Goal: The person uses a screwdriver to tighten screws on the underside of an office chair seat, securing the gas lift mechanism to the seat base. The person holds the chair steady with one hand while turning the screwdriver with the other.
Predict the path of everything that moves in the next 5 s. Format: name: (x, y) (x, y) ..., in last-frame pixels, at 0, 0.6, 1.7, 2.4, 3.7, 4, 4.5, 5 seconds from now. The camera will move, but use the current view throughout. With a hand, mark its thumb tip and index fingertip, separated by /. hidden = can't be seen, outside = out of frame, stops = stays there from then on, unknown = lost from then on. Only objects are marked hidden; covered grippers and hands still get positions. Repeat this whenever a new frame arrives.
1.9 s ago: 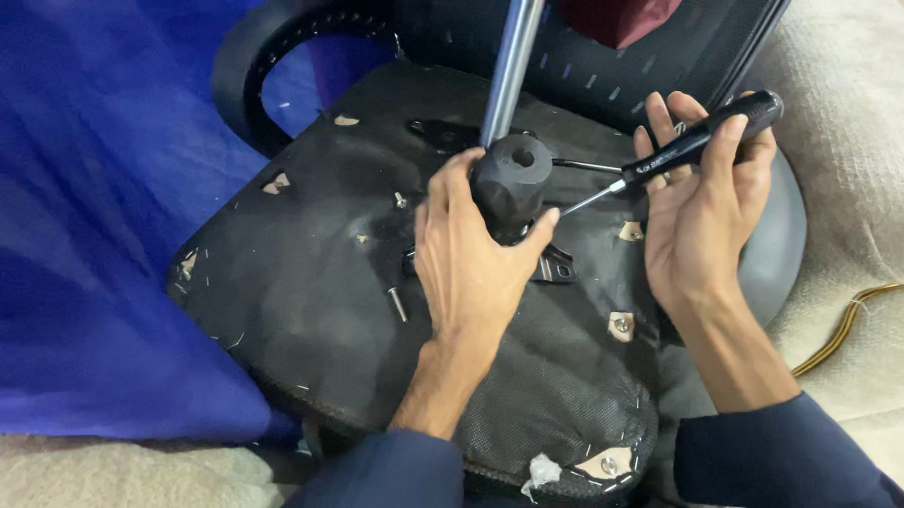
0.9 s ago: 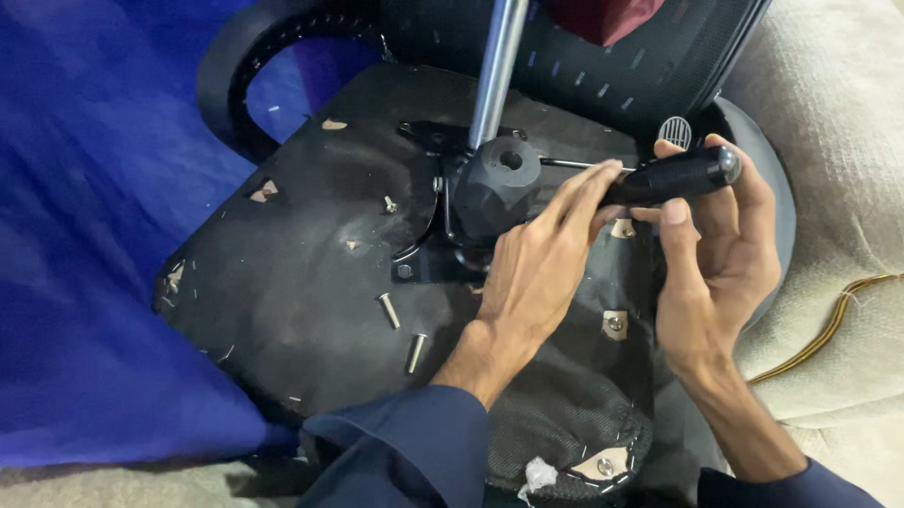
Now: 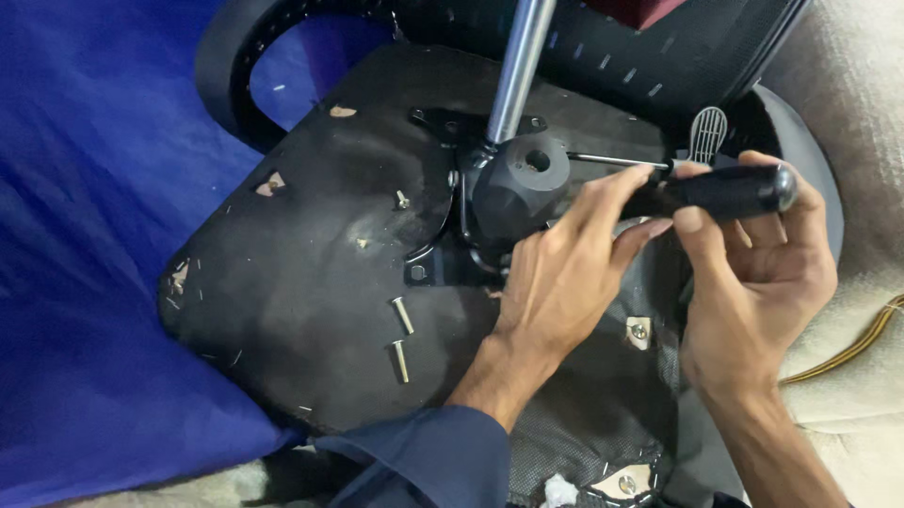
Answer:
black-handled screwdriver: (699, 195) (695, 186) (690, 208) (696, 204) (695, 222) (696, 208) (697, 215) (698, 221)
left hand: (651, 230)/(632, 177) (642, 232)/(646, 170) (650, 229)/(632, 187) (644, 236)/(629, 193) stops
right hand: (683, 211)/(742, 156) (700, 209)/(730, 155) (719, 221)/(738, 163) (715, 218)/(727, 181) (712, 229)/(757, 170) (737, 232)/(759, 175) stops

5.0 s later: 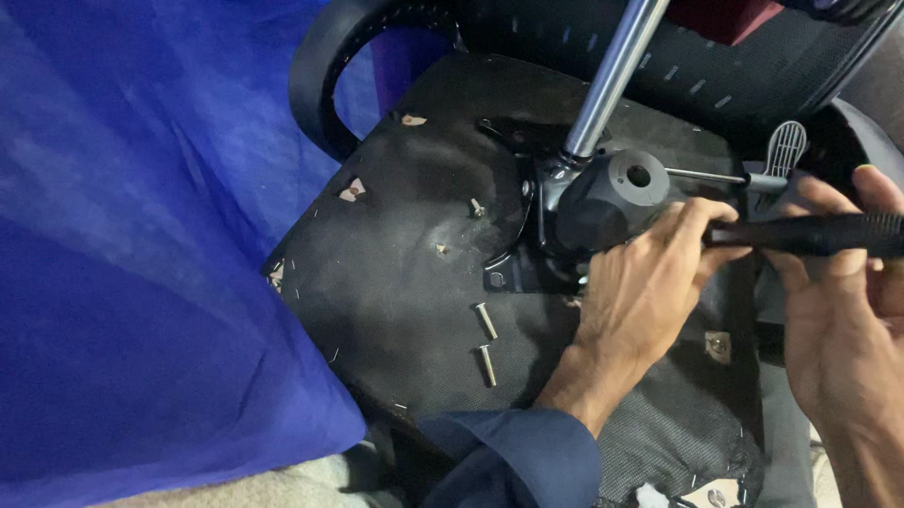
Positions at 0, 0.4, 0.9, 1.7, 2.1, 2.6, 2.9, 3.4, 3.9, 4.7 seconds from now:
black-handled screwdriver: (798, 234) (798, 223) (797, 230) (807, 219) (805, 232) (801, 229) (793, 218) (795, 210) (790, 194) (795, 193)
left hand: (744, 246)/(720, 209) (745, 242)/(730, 201) (747, 244)/(728, 202) (745, 243)/(739, 204) (749, 257)/(735, 205) (742, 253)/(722, 196) (742, 234)/(712, 197) (731, 234)/(707, 191) (717, 230)/(711, 172) (663, 224)/(601, 147)
right hand: (841, 249)/(863, 193) (847, 244)/(857, 194) (847, 241)/(858, 193) (840, 234)/(841, 204) (842, 239)/(857, 197) (840, 236)/(851, 203) (853, 229)/(850, 173) (816, 211)/(831, 171) (798, 209)/(812, 167) (802, 210)/(818, 167)

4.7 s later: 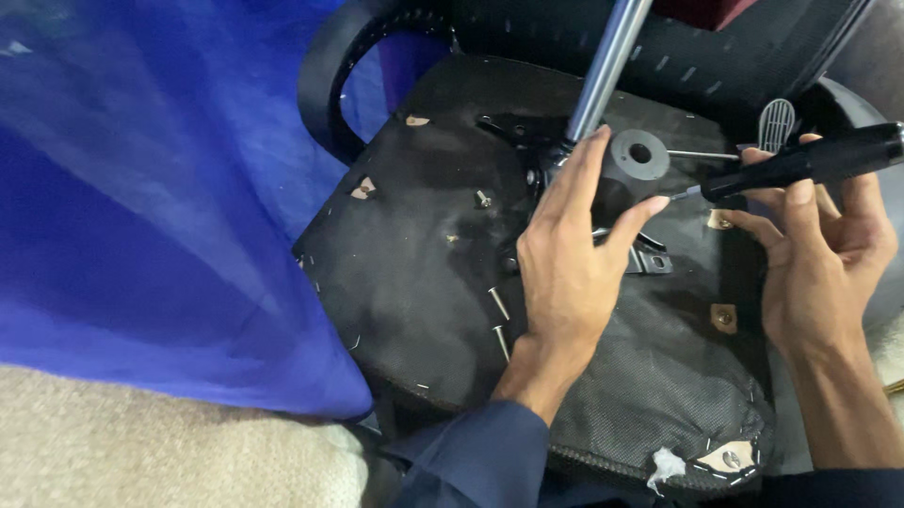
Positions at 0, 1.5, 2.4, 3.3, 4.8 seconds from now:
black-handled screwdriver: (791, 167) (812, 148) (790, 96) (791, 71) (844, 192)
black chair mechanism with gas lift: (599, 190) (628, 181) (631, 175) stops
left hand: (663, 198)/(601, 128) (710, 217)/(721, 132) (651, 94)/(667, 101) (662, 96)/(671, 92) (663, 88)/(670, 122)
right hand: (798, 182)/(812, 140) (798, 163)/(842, 119) (760, 130)/(801, 93) (734, 107)/(746, 100) (823, 190)/outside

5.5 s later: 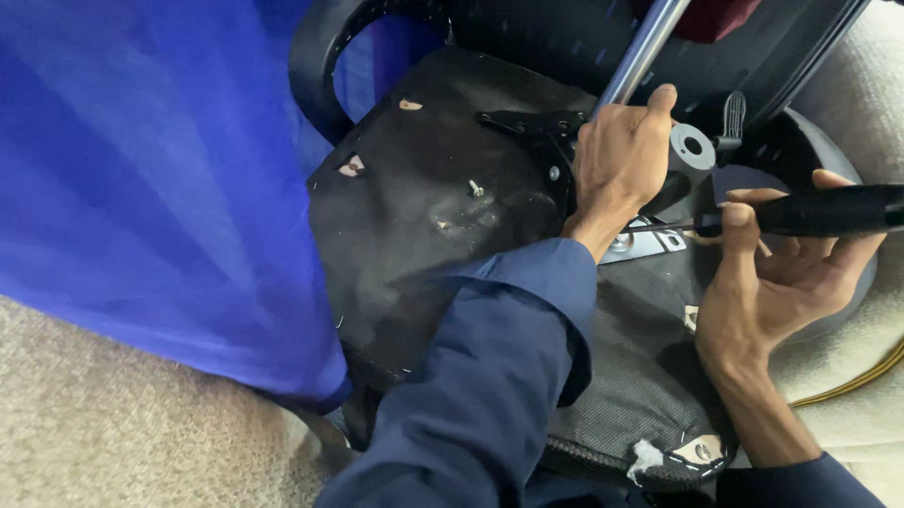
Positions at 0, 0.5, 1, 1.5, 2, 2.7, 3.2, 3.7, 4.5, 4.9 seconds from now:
black-handled screwdriver: (784, 216) (730, 222) (710, 200) (702, 203) (692, 216) (696, 223) (698, 225) (684, 227) (691, 251) (725, 246)
left hand: (670, 92)/(660, 160) (617, 101)/(607, 107) (638, 201)/(637, 173) (644, 227)/(615, 196) (664, 233)/(650, 194) (663, 238)/(659, 192) (662, 241)/(661, 193) (649, 238)/(663, 193) (656, 251)/(653, 208) (684, 268)/(682, 217)
right hand: (733, 210)/(817, 191) (681, 226)/(763, 202) (655, 206)/(724, 177) (693, 210)/(751, 167) (674, 227)/(731, 183) (663, 219)/(739, 173) (676, 236)/(751, 178) (667, 248)/(738, 192) (676, 260)/(746, 222) (720, 255)/(791, 220)

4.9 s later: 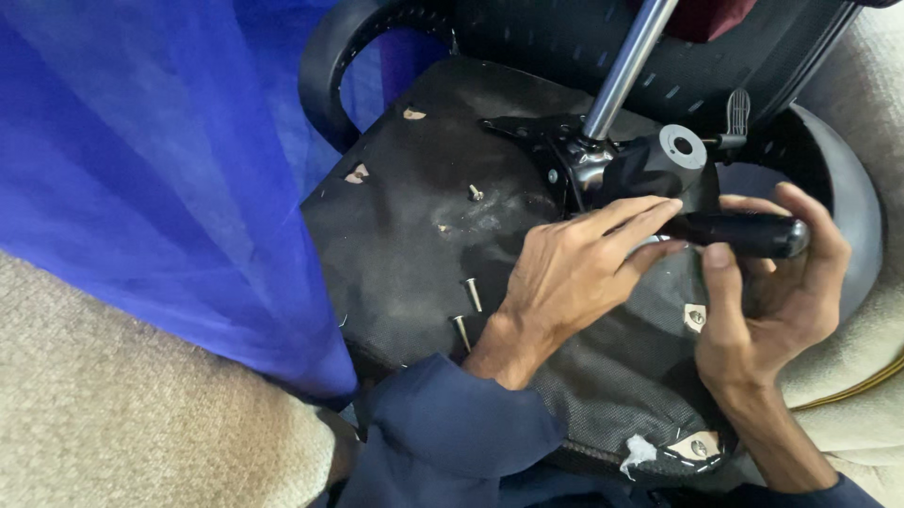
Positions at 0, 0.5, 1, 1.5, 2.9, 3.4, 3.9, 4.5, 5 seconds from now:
black-handled screwdriver: (718, 231) (729, 213) (737, 216) (739, 215) (730, 215) (726, 213) (733, 209) (734, 202) (737, 201)
left hand: (678, 254)/(674, 204) (682, 246)/(678, 197) (679, 245)/(686, 195) (678, 245)/(681, 197) (672, 237)/(675, 195) (679, 238)/(676, 192) (693, 230)/(686, 187) (689, 225)/(688, 181) (680, 233)/(686, 192)
right hand: (714, 241)/(781, 204) (723, 224)/(766, 192) (717, 222)/(766, 189) (730, 207)/(758, 187) (708, 219)/(745, 179) (702, 219)/(743, 179) (711, 213)/(760, 175) (719, 212)/(767, 173) (738, 216)/(770, 183)

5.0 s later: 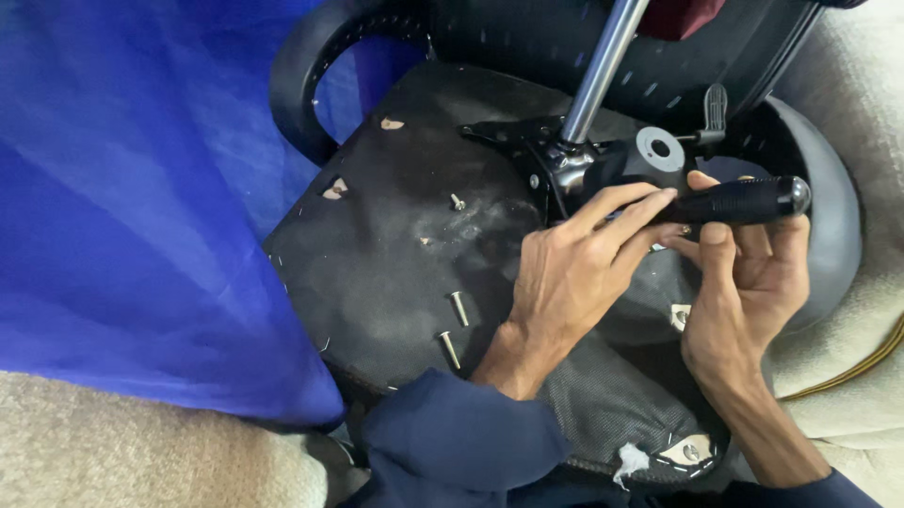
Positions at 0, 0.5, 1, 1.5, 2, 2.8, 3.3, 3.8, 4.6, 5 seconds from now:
black-handled screwdriver: (713, 203) (719, 208) (722, 211) (722, 208) (723, 210) (712, 213) (709, 210) (715, 210) (703, 229) (705, 226)
left hand: (659, 237)/(662, 196) (664, 234)/(674, 191) (669, 244)/(677, 195) (671, 240)/(679, 190) (667, 239)/(679, 188) (667, 239)/(660, 185) (666, 237)/(661, 190) (665, 243)/(671, 191) (673, 246)/(661, 200) (667, 240)/(660, 194)
right hand: (715, 219)/(745, 185) (709, 219)/(737, 187) (713, 229)/(756, 182) (714, 230)/(750, 186) (721, 231)/(758, 187) (712, 219)/(746, 179) (711, 219)/(750, 166) (709, 218)/(743, 179) (689, 234)/(730, 184) (686, 233)/(731, 179)

